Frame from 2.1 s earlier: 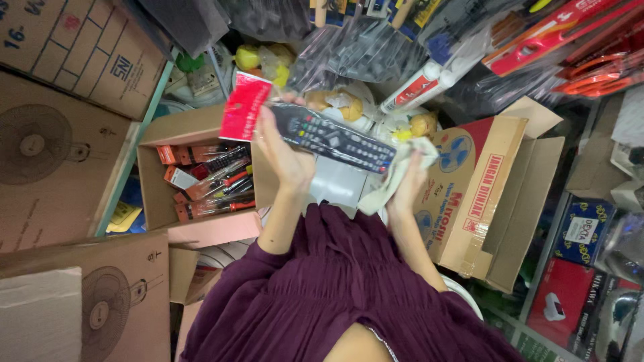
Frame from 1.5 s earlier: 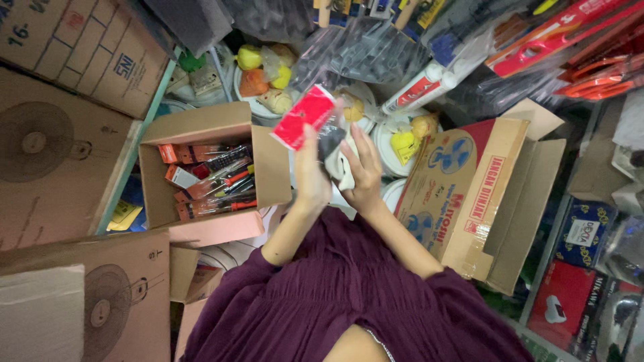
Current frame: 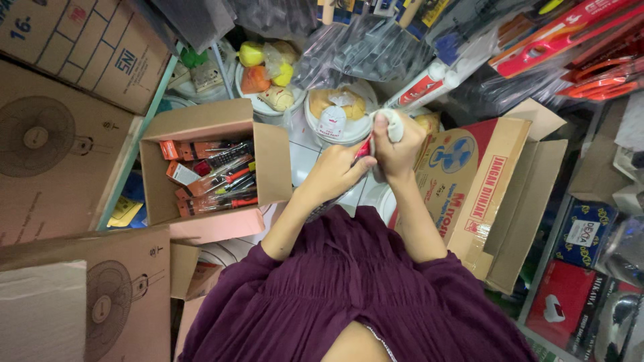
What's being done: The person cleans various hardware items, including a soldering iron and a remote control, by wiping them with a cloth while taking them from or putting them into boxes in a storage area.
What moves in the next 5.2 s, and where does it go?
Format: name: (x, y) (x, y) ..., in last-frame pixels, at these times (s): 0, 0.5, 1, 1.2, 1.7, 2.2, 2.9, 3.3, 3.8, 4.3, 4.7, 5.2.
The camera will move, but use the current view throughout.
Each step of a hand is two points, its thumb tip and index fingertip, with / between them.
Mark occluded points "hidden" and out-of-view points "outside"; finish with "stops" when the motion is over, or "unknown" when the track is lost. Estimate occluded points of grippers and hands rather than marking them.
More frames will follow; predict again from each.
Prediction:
black remote control in plastic bag with red header: (360, 153) (357, 191) (355, 178) (354, 146) (367, 92) outside outside outside outside outside outside outside
pale white wiping cloth: (389, 128) (373, 146) (456, 137) (382, 161) (375, 149) outside outside outside outside outside outside outside
yellow Rambo soldering iron pack: (421, 12) (421, 12) (421, 12) (421, 12) (421, 12) (421, 12) (421, 12) (421, 12) (421, 12) (421, 12) outside outside
left hand: (372, 160)/(372, 139) (376, 174)/(364, 177) (364, 168)/(364, 165) (339, 130)/(351, 128) (351, 46)/(365, 48) outside unknown
right hand: (379, 116)/(380, 119) (360, 148)/(363, 138) (494, 116)/(465, 113) (380, 158)/(392, 131) (355, 150)/(370, 127) outside outside unknown

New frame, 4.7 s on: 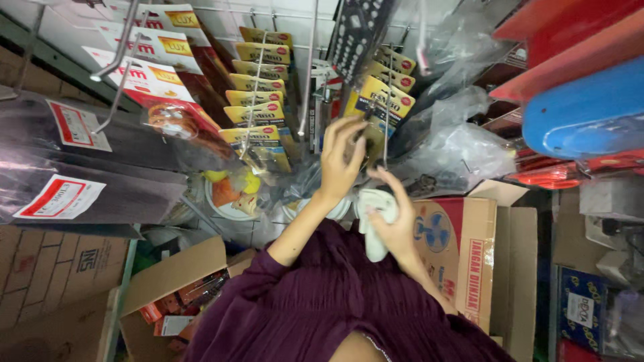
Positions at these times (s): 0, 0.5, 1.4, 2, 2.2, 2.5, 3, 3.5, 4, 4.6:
pale white wiping cloth: (376, 216) (358, 175) (364, 214) (321, 242) (278, 230) (265, 221) (260, 207) (264, 206) (270, 206) (300, 214)
yellow Rambo soldering iron pack: (375, 119) (373, 104) (377, 177) (337, 214) (279, 188) (273, 173) (271, 166) (275, 168) (274, 166) (278, 171)
left hand: (365, 138)/(361, 118) (378, 120)/(345, 85) (351, 197)/(346, 171) (300, 239)/(290, 208) (247, 214)/(236, 197) (233, 196)/(226, 185) (233, 183)/(227, 173) (236, 184)/(229, 173) (234, 183)/(224, 172) (231, 216)/(224, 209)
right hand: (370, 205)/(384, 169) (351, 162)/(384, 121) (362, 207)/(388, 182) (308, 245)/(324, 201) (273, 234)/(282, 180) (258, 221)/(262, 167) (255, 207)/(259, 157) (256, 204)/(268, 152) (261, 202)/(269, 155) (295, 211)/(299, 188)

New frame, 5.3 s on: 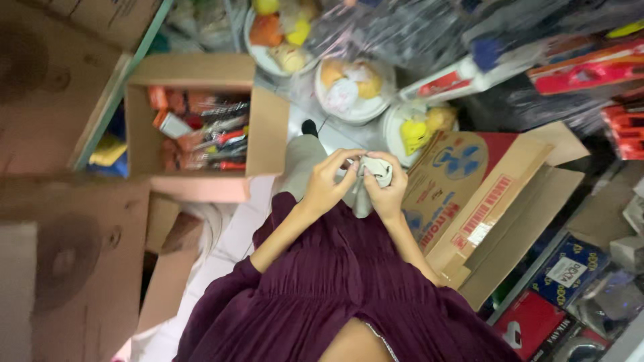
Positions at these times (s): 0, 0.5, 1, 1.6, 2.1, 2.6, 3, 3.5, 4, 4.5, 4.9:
pale white wiping cloth: (372, 176) (299, 190) (272, 185) (261, 184) (328, 171) (351, 212) (383, 221) (375, 212) (369, 203) (317, 206) (440, 177)
orange soldering iron pack with red handle: (204, 161) (204, 161) (238, 167) (240, 182) (239, 141) (311, 198) (336, 188) (378, 122) (325, 125) (332, 117) (347, 156)
left hand: (356, 166)/(361, 153) (279, 170)/(279, 158) (203, 150)/(200, 145) (200, 154)/(201, 155) (171, 153)/(172, 152) (290, 196)/(291, 192) (319, 171)/(324, 155) (339, 182)/(355, 189) (291, 167)/(328, 149) (311, 170)/(318, 166) (309, 190)/(330, 189)
right hand: (365, 171)/(371, 156) (292, 184)/(292, 168) (267, 180)/(262, 165) (256, 179)/(250, 163) (349, 144)/(345, 135) (338, 205)/(336, 179) (361, 204)/(360, 196) (383, 180)/(377, 182) (375, 191)/(373, 169) (314, 200)/(355, 161) (463, 216)/(473, 161)

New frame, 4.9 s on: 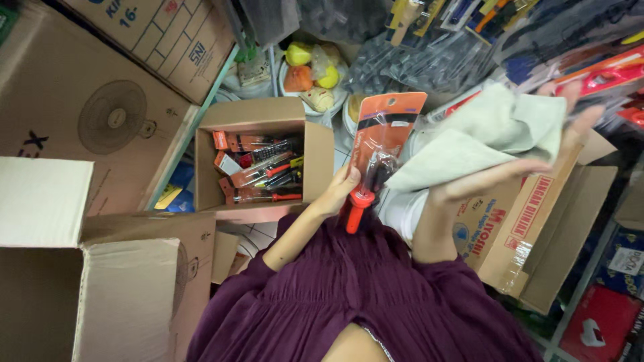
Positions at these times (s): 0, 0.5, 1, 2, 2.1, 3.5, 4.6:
pale white wiping cloth: (483, 136) (452, 127) (496, 118) (393, 164) (390, 165) (370, 170) (390, 175)
orange soldering iron pack with red handle: (377, 153) (397, 170) (403, 157) (397, 135) (396, 133) (307, 105) (312, 107)
left hand: (354, 173)/(372, 173) (379, 178)/(396, 171) (381, 172)/(395, 164) (371, 181)/(385, 141) (372, 179)/(383, 140) (312, 143)/(324, 122) (300, 129)/(321, 103)
right hand: (514, 165)/(513, 116) (453, 103)/(450, 114) (524, 115)/(493, 84) (395, 153)/(414, 122) (389, 148)/(411, 122) (373, 175)/(371, 158) (409, 187)/(395, 160)

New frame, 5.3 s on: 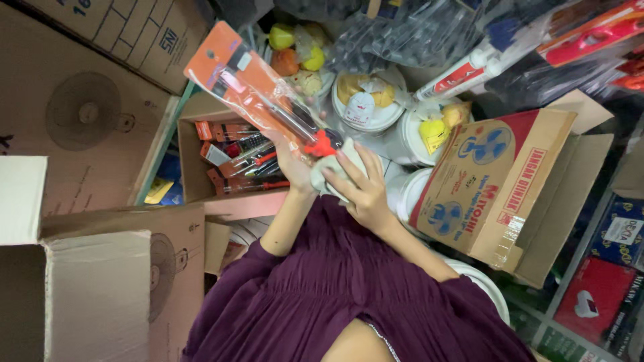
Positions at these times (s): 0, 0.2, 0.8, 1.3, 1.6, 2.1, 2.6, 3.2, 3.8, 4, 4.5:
pale white wiping cloth: (337, 171) (357, 177) (398, 193) (427, 194) (430, 175) (447, 176) (370, 132) (505, 66) (382, 143) (399, 167) (484, 153)
orange soldering iron pack with red handle: (270, 101) (268, 99) (324, 100) (342, 119) (337, 108) (315, 114) (379, 131) (422, 146) (367, 89) (378, 93) (445, 85)
left hand: (267, 130)/(286, 93) (262, 129)/(279, 86) (297, 123)/(346, 87) (321, 143)/(356, 104) (326, 125)/(328, 108) (307, 119)/(323, 98) (361, 151)/(368, 134) (386, 165)/(395, 144) (360, 128)/(364, 110) (367, 123)/(367, 96) (441, 123)/(417, 85)
right hand: (339, 186)/(327, 170) (349, 186)/(344, 178) (431, 167)/(412, 157) (455, 148)/(430, 142) (438, 154)/(435, 153) (465, 184)/(448, 157) (356, 153)/(386, 110) (548, 60)/(536, 54) (377, 170)/(389, 123) (398, 185)/(392, 154) (518, 141)/(523, 105)

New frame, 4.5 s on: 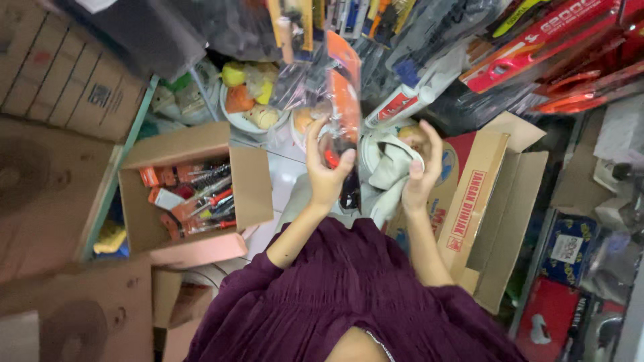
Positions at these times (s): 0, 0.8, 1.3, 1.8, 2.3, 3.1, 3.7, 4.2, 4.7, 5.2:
pale white wiping cloth: (392, 173) (389, 91) (401, 85) (399, 88) (391, 60) (372, 33) (370, 114) (333, 168) (311, 234) (262, 227)
orange soldering iron pack with red handle: (342, 116) (387, 44) (397, 51) (390, 54) outside outside outside outside hidden hidden
left hand: (348, 149)/(323, 117) (371, 100)/(365, 38) (380, 101)/(372, 51) (380, 100)/(368, 53) (387, 58)/outside outside (358, 114)/(363, 102) (322, 174)/(320, 165) (291, 252)/(291, 247) (191, 218)/(174, 205)
right hand: (414, 159)/(420, 128) (432, 41)/(412, 56) (442, 33)/(418, 50) (433, 37)/(412, 55) (421, 14)/outside outside (389, 86)/(382, 79) (353, 178)/(356, 158) (311, 206)/(301, 225) (260, 202)/(253, 217)

